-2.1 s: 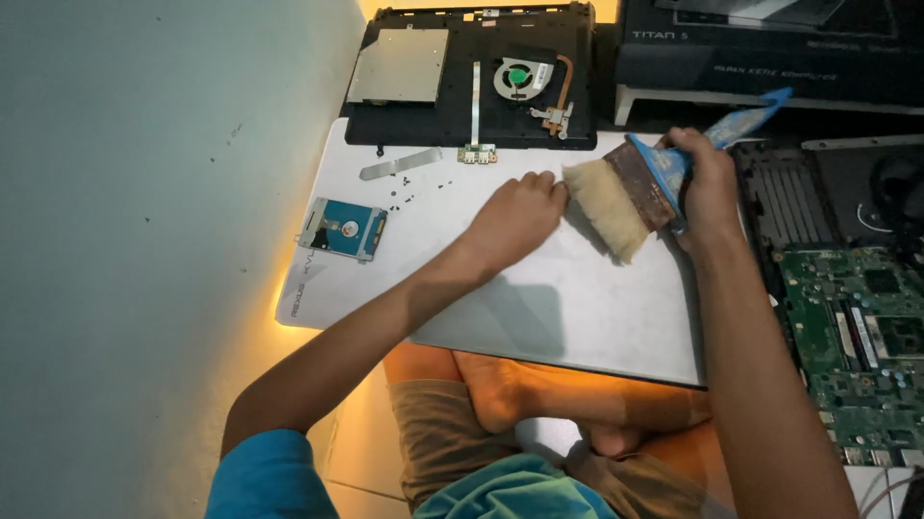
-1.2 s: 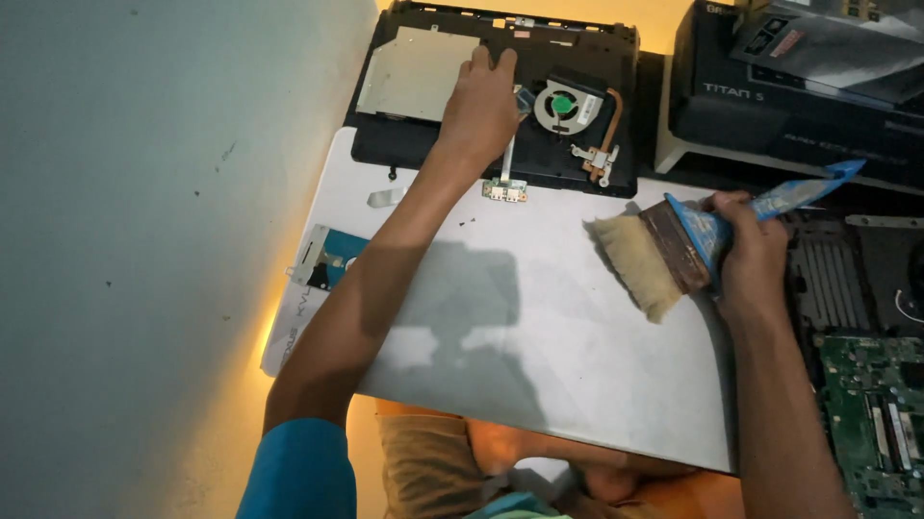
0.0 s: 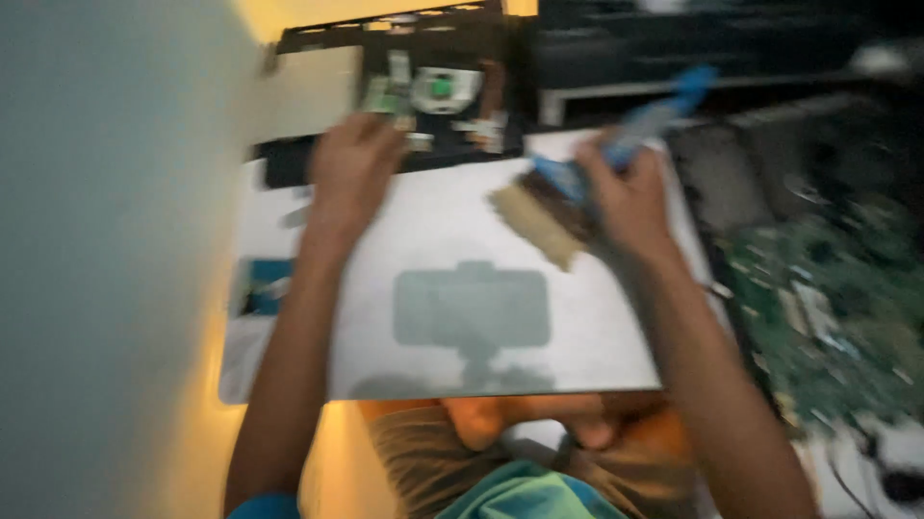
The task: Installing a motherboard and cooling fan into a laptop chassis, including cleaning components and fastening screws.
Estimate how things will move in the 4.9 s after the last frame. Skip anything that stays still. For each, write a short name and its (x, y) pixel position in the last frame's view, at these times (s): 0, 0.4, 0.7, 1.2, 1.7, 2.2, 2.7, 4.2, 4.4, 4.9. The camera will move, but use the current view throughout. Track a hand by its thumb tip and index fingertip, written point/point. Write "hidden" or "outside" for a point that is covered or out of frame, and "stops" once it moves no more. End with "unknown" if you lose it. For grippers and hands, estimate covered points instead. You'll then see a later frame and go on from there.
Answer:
blue-handled paintbrush: (570, 187) (602, 273) outside outside (843, 329) outside outside (746, 256) stops
laptop chassis with green motherboard: (816, 274) (816, 274) (816, 274) (819, 298) (803, 304) (764, 298) (652, 320) (544, 293) (544, 292) (532, 309)
blue and black screwdriver: hidden outside outside outside outside outside outside (715, 137) (693, 135) (675, 154)
left hand: (401, 144)/(402, 136) (471, 174)/(471, 173) (666, 248)/(678, 210) (743, 207)/(738, 150) (730, 248)/(716, 169) (646, 294)/(617, 226) (551, 360)/(507, 320) (522, 418)/(515, 317) (517, 418)/(512, 319) (501, 439)/(499, 338)
right hand: (572, 152)/(581, 167) (622, 235)/(612, 228) (916, 497)/(896, 496) outside (846, 280)/(872, 284) outside outside (701, 158)/(722, 125) (692, 143)/(708, 131) (697, 218)/(747, 181)

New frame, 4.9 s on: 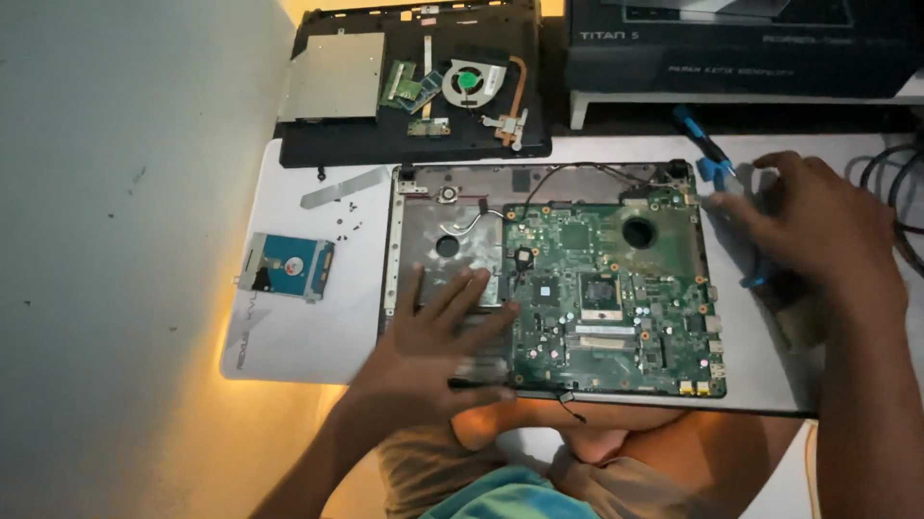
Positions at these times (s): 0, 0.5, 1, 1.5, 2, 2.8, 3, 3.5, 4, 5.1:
laptop chassis with green motherboard: (549, 281) (540, 261) stops
blue and black screwdriver: (703, 141) (689, 124) (676, 112) (669, 122) (675, 108) (743, 88) (745, 90) (692, 92) (685, 86) (688, 126)
left hand: (509, 403)/(514, 305) (542, 174)/(544, 152) (547, 175)/(539, 153) (550, 177)/(544, 163) (545, 168)/(542, 154) (546, 167)/(541, 156) (546, 170)/(539, 158) (543, 171)/(540, 157) (539, 173)/(538, 159) (540, 202)/(531, 170)
right hand: (720, 207)/(774, 173) (708, 146)/(732, 132) (679, 136)/(695, 117) (659, 146)/(671, 117) (669, 131)/(702, 75) (726, 72)/(736, 78) (728, 74)/(732, 88) (670, 86)/(689, 81) (658, 80)/(683, 66) (652, 115)/(674, 132)

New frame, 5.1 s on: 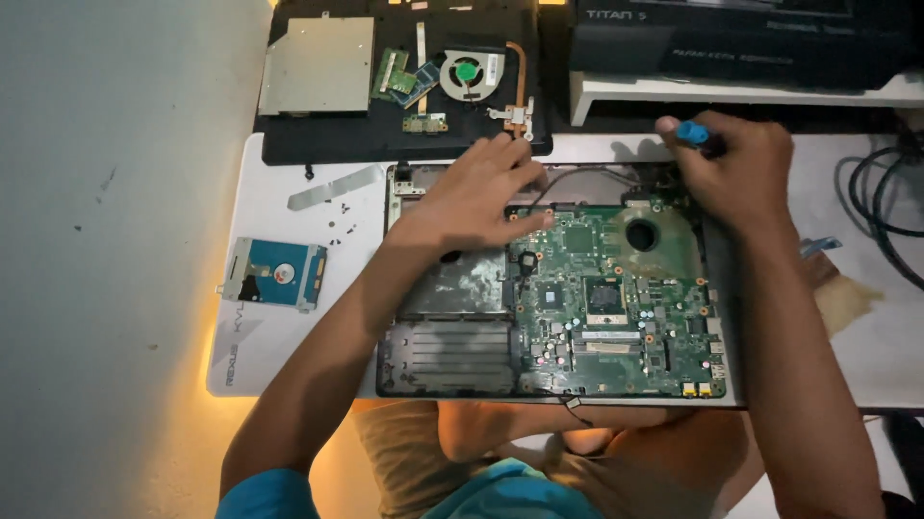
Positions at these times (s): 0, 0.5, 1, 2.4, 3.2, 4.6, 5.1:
blue and black screwdriver: (702, 138) (698, 150) (732, 126) (695, 121) (620, 174) (460, 60) (475, 48)
left hand: (552, 218)/(539, 180) (527, 165)/(518, 160) (483, 166)/(424, 183) (508, 193)/(513, 188) (525, 162)/(518, 167) (446, 119)/(443, 143) (432, 114)/(431, 135)
right hand: (665, 125)/(685, 142) (658, 134)/(685, 147) (697, 103)/(719, 116) (666, 110)/(685, 81) (617, 177)/(597, 155) (481, 104)/(449, 6) (485, 101)/(500, 47)

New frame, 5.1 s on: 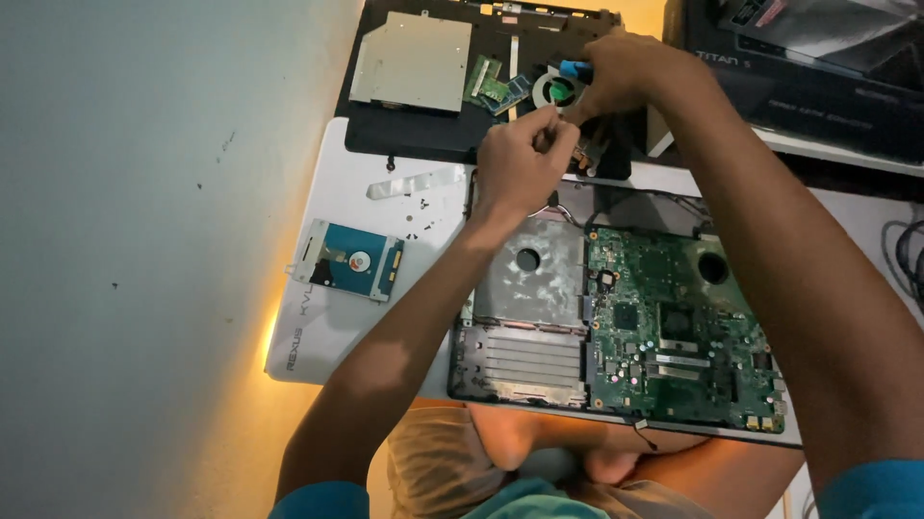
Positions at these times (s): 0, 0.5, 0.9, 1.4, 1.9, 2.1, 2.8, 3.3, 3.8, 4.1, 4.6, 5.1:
blue and black screwdriver: (576, 71) (576, 75) (767, 149) (761, 244) (738, 271) (742, 269) (743, 276) (765, 269) (766, 247) (755, 252) (744, 266) (739, 270)
cooling fan with copper heat pipe: (559, 92) (571, 81) (726, 148) (755, 239) (736, 256) (732, 254) (724, 264) (724, 273) (743, 266) (738, 263) (741, 267) (732, 268)
left hand: (566, 129)/(554, 149) (534, 120)/(544, 154) (559, 107)/(568, 157) (697, 306)/(700, 239) (681, 279)/(700, 251) (681, 280)/(699, 249) (676, 287)/(685, 260) (672, 290)/(683, 261) (673, 284)/(678, 280) (671, 284)/(680, 274) (685, 285)/(687, 274) (687, 280)/(684, 272)
right hand: (579, 123)/(598, 74) (563, 114)/(616, 37) (737, 196)/(726, 144) (719, 284)/(782, 239) (684, 282)/(780, 262) (681, 281)/(781, 263) (679, 298)/(778, 248) (699, 285)/(793, 237) (725, 290)/(736, 226) (730, 331)/(727, 243) (737, 337)/(727, 254) (734, 340)/(726, 253)

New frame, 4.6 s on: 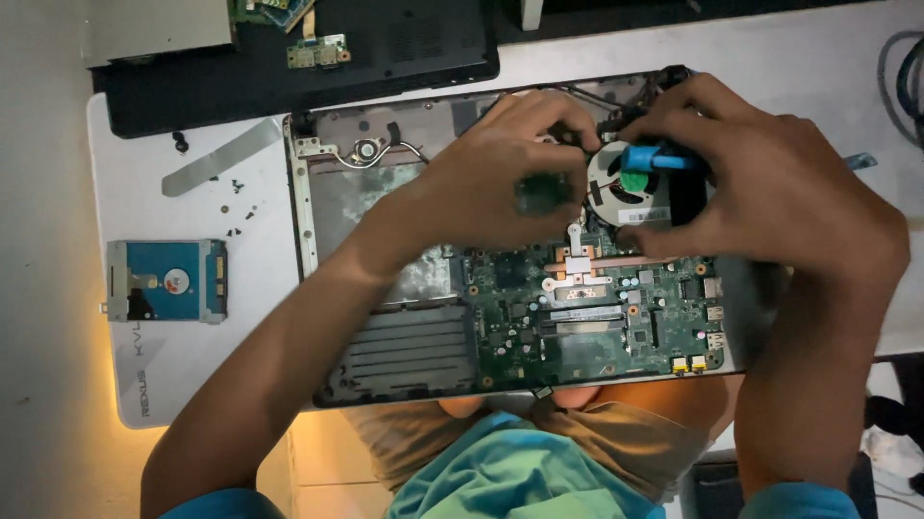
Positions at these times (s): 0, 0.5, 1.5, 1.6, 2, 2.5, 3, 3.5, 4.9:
blue and black screwdriver: (660, 160) (657, 164) (659, 162) (661, 163) (664, 157) (749, 83) (724, 69) (693, 83) (664, 231)
cooling fan with copper heat pipe: (630, 185) (621, 186) (625, 188) (627, 189) (625, 187) (629, 192) (617, 202) (609, 200) (603, 195)
left hand: (568, 215)/(564, 203) (570, 208)/(561, 201) (567, 208)/(558, 202) (568, 211)/(558, 204) (567, 210)/(558, 203) (541, 226)/(546, 201) (527, 295)/(551, 276) (524, 283)/(527, 282) (519, 284)/(533, 277)
right hand: (652, 258)/(639, 145) (652, 260)/(640, 141) (653, 260)/(641, 141) (653, 255)/(641, 142) (649, 250)/(636, 149) (686, 103)/(711, 58) (678, 70)/(697, 67) (650, 86)/(666, 77) (658, 230)/(641, 224)

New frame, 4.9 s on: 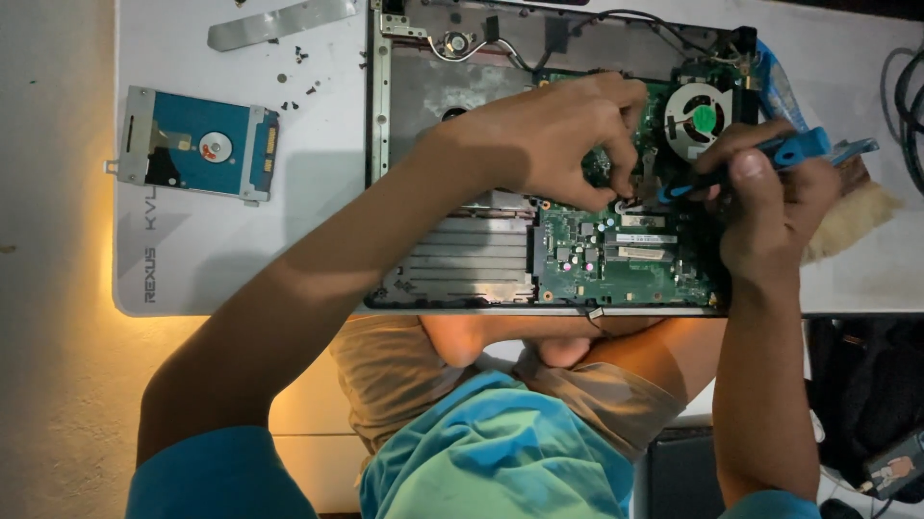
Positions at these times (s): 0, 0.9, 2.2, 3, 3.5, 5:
blue and black screwdriver: (744, 163) (741, 170) hidden hidden (688, 195) (683, 187)
cooling fan with copper heat pipe: (700, 121) (694, 118) (727, 101) (704, 111) (740, 122) hidden
left hand: (596, 203)/(612, 196) (591, 197)/(608, 190) (609, 205)/(660, 139) (611, 205)/(616, 168) (641, 236)/(652, 194) (639, 155)/(649, 158)
right hand: (743, 160)/(717, 158) (732, 166)/(717, 160) (673, 210)/(671, 119) (675, 174)/(737, 186) (669, 200)/(697, 140) (693, 212)/(705, 135)

